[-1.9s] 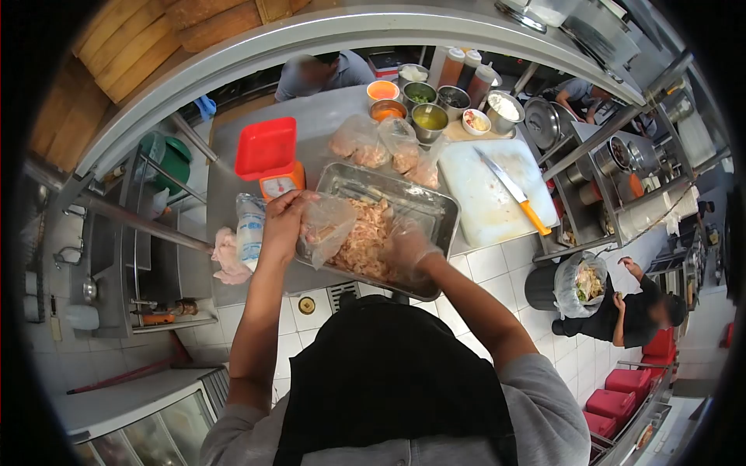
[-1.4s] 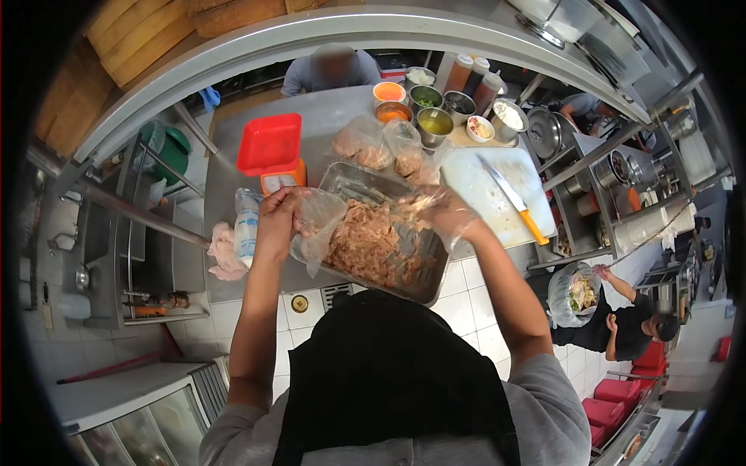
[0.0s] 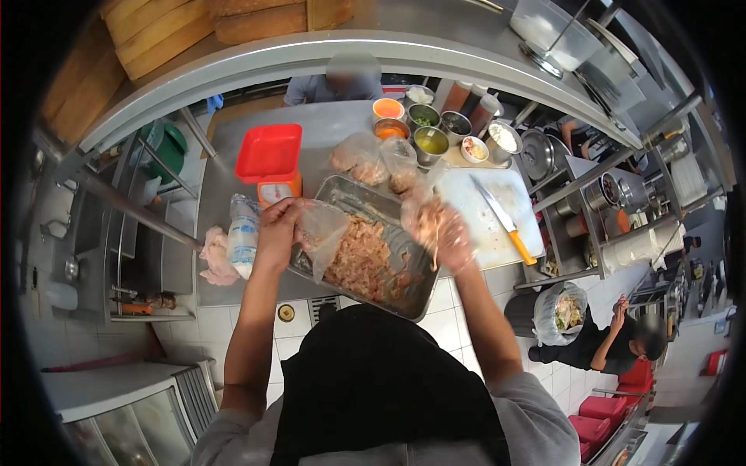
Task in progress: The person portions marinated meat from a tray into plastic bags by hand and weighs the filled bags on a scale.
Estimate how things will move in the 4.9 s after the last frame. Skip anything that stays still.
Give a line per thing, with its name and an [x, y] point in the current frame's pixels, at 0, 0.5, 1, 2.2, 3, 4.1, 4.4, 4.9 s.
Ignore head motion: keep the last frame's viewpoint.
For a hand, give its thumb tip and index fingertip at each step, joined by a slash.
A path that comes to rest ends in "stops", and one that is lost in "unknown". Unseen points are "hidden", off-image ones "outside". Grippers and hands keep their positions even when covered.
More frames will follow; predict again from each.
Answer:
clear plastic bag: [321, 231] [332, 232] [350, 230] [355, 211] [314, 157] [257, 146] [263, 144] [269, 153]
handful of marinated meat: [429, 219] [416, 222] [383, 225] [360, 218] [315, 177] [256, 161] [262, 159] hidden
left hand: [298, 202]/[309, 206] [314, 201]/[324, 205] [338, 204]/[343, 209] [341, 184]/[349, 187] [268, 112]/[280, 114] [233, 118]/[239, 122] [235, 117]/[233, 120] [246, 116]/[247, 116]
right hand: [451, 203]/[430, 200] [429, 206]/[408, 202] [393, 212]/[372, 209] [390, 213]/[372, 199] [373, 137]/[361, 124] [297, 121]/[285, 110] [291, 105]/[306, 98] [289, 149]/[287, 145]

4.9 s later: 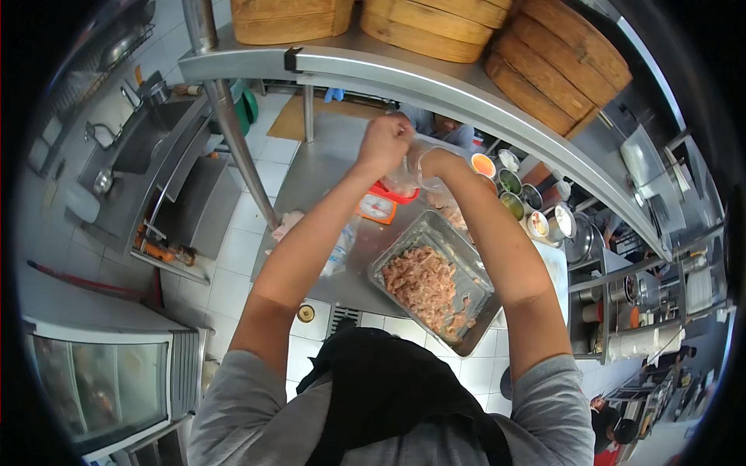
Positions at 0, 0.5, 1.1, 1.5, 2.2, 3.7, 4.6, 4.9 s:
clear plastic bag: [404, 171] [409, 179] [398, 170] [404, 165] [404, 162] [440, 189] [422, 185] [422, 185]
blue-printed pack of plastic bags: [342, 247] [342, 247] [342, 247] [342, 247] [342, 247] [342, 247] [339, 229] [345, 241]
handful of marinated meat: hidden hidden hidden [398, 176] [395, 180] [446, 200] [424, 192] [424, 192]
left hand: [408, 131]/[406, 131] [409, 148]/[407, 150] [380, 157]/[387, 150] [389, 175]/[393, 162] [409, 175]/[414, 142] [463, 176]/[461, 169] [335, 263]/[328, 255] [331, 260]/[329, 258]
right hand: [418, 175]/[414, 169] [405, 175]/[403, 168] [388, 180]/[396, 177] [415, 158]/[419, 152] [494, 134]/[475, 131] [485, 331]/[485, 323] [467, 314]/[463, 304] [463, 309]/[458, 299]

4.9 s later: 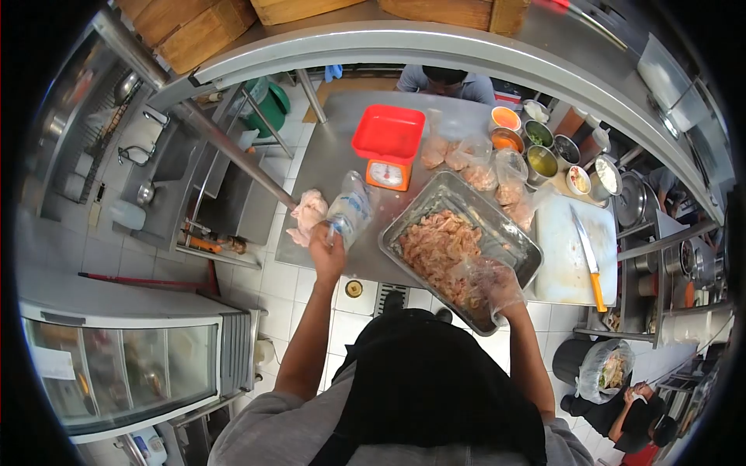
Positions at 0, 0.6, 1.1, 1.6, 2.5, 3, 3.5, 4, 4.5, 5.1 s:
blue-printed pack of plastic bags: [349, 212] [343, 211] [338, 206] [331, 195] [336, 184] [348, 197] stops
clear plastic bag: hidden hidden hidden hidden [361, 212] [468, 235] [541, 237] [583, 279] [567, 241] [449, 203]
clear plastic bag with blue label: hidden hidden hidden hidden hidden hidden hidden hidden [595, 273] [557, 246]
left hand: [337, 232]/[334, 231] [320, 195]/[313, 201] [315, 207]/[308, 209] [318, 235]/[313, 227] [351, 220]/[351, 200] [405, 234]/[411, 215] [519, 221]/[516, 214] [599, 260]/[588, 261] [573, 233]/[565, 234] [420, 200]/[426, 190]
right hand: [477, 278]/[474, 268] [413, 255]/[431, 216] [337, 225]/[341, 208] [343, 237]/[344, 216] [380, 220]/[382, 205] [533, 228]/[527, 221] [582, 269]/[578, 262] [585, 276]/[586, 273] [605, 277]/[605, 279] [571, 262]/[576, 259]

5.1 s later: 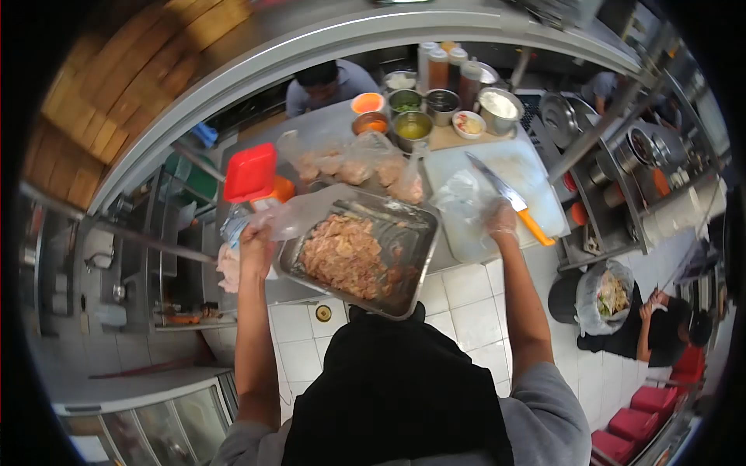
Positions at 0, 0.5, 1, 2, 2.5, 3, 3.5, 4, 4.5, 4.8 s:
clear plastic bag: [301, 213] [301, 218] [340, 214] [339, 220] [338, 228] [335, 243] [297, 239] [272, 228] [278, 238] [281, 241]
left hand: [272, 222]/[275, 212] [272, 208]/[277, 218] [322, 212]/[327, 224] [329, 231]/[330, 230] [319, 232]/[314, 230] [310, 237]/[302, 231] [266, 232]/[263, 231] [266, 242]/[263, 233] [279, 247]/[278, 240] [281, 250]/[280, 243]
right hand: [487, 209]/[494, 203] [524, 195]/[541, 192] [350, 231]/[358, 217] [352, 243]/[354, 239] [338, 248]/[351, 230] [367, 253]/[375, 239] [352, 245]/[364, 220] [347, 248]/[351, 235] [317, 203]/[316, 184] [344, 237]/[350, 220]

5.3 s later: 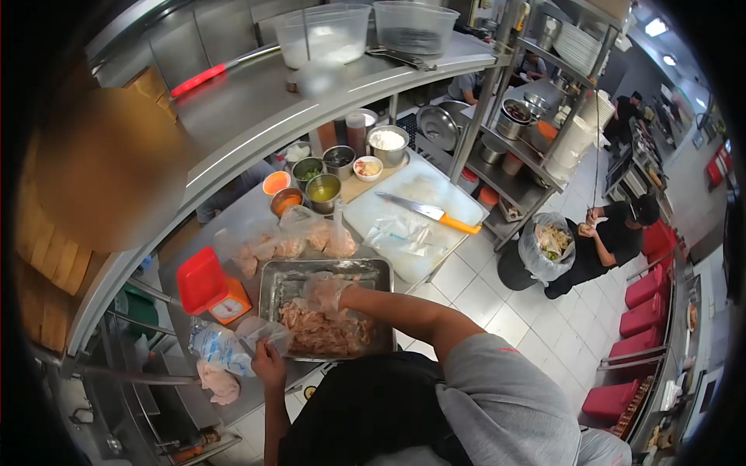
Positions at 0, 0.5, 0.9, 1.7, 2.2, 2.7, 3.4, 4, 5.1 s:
clear plastic bag: [263, 334] [269, 336] [270, 336] [269, 339] [269, 324] [272, 323] [283, 313] [281, 316] [286, 320]
left hand: [269, 344]/[267, 338] [274, 344]/[272, 344] [274, 346]/[272, 348] [264, 339]/[269, 344] [254, 329]/[259, 329] [252, 325]/[261, 330] [264, 312]/[271, 321] stops
right hand: [311, 307]/[312, 296] [338, 326]/[331, 305] [357, 307]/[360, 290] [339, 312]/[342, 302] [353, 322]/[331, 296] [357, 313]/[349, 303] [355, 307]/[350, 302] [348, 265]/[327, 273] [342, 273]/[324, 275]

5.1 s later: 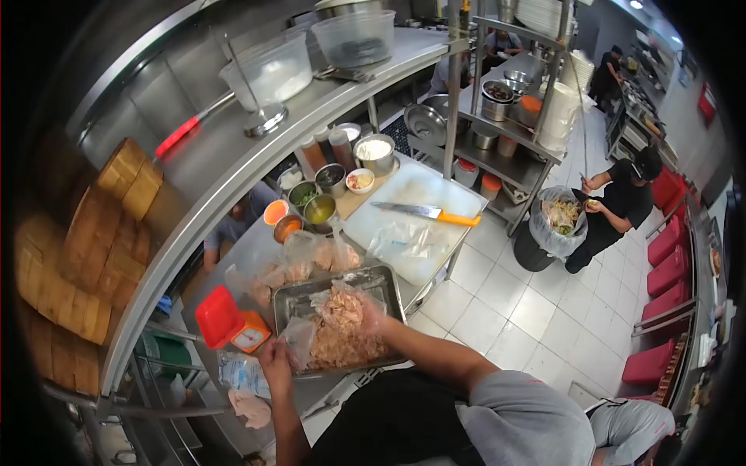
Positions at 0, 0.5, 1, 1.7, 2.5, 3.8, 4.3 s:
clear plastic bag: [298, 340] [320, 303] [326, 302] [337, 299] [224, 297] [212, 309] [212, 307]
handful of marinated meat: [343, 309] [342, 313] [333, 303] [335, 320] [246, 318] [219, 322] [219, 318]
left hand: [281, 337]/[286, 344] [303, 303]/[304, 299] [312, 310]/[312, 299] [313, 301]/[319, 303] [191, 277]/[195, 273] [194, 293]/[194, 291] [254, 349]/[257, 348]
right hand: [345, 288]/[329, 293] [336, 296]/[326, 304] [333, 287]/[322, 288] [340, 306]/[329, 299] [345, 325]/[341, 310] [364, 330]/[367, 326] [336, 313]/[337, 303]

